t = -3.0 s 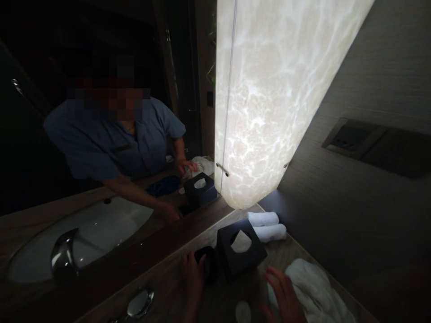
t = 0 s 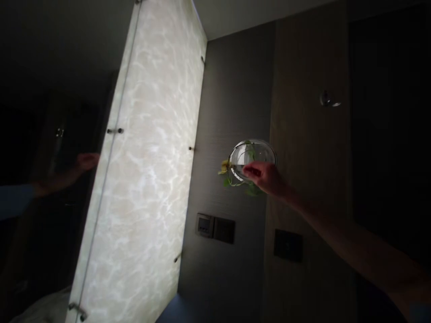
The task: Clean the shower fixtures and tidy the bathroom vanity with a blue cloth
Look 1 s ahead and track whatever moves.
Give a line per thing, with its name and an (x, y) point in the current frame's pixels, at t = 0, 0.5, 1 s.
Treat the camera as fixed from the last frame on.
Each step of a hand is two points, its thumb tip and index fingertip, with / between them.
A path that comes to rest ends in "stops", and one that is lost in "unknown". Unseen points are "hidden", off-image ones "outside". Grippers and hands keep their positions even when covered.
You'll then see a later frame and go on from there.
green leafy plant cutting: (236, 179) (228, 189) (244, 187)
right hand: (243, 171)/(242, 173) (226, 179)/(231, 166) (235, 161)/(232, 162)

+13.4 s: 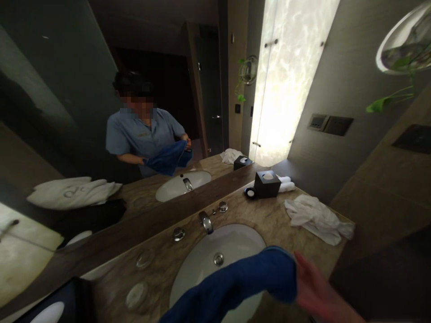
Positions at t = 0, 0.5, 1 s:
blue cloth: (236, 283) (233, 274) (232, 261)
right hand: (288, 255)/(279, 272) (266, 239)/(264, 248) (266, 243)/(261, 243)

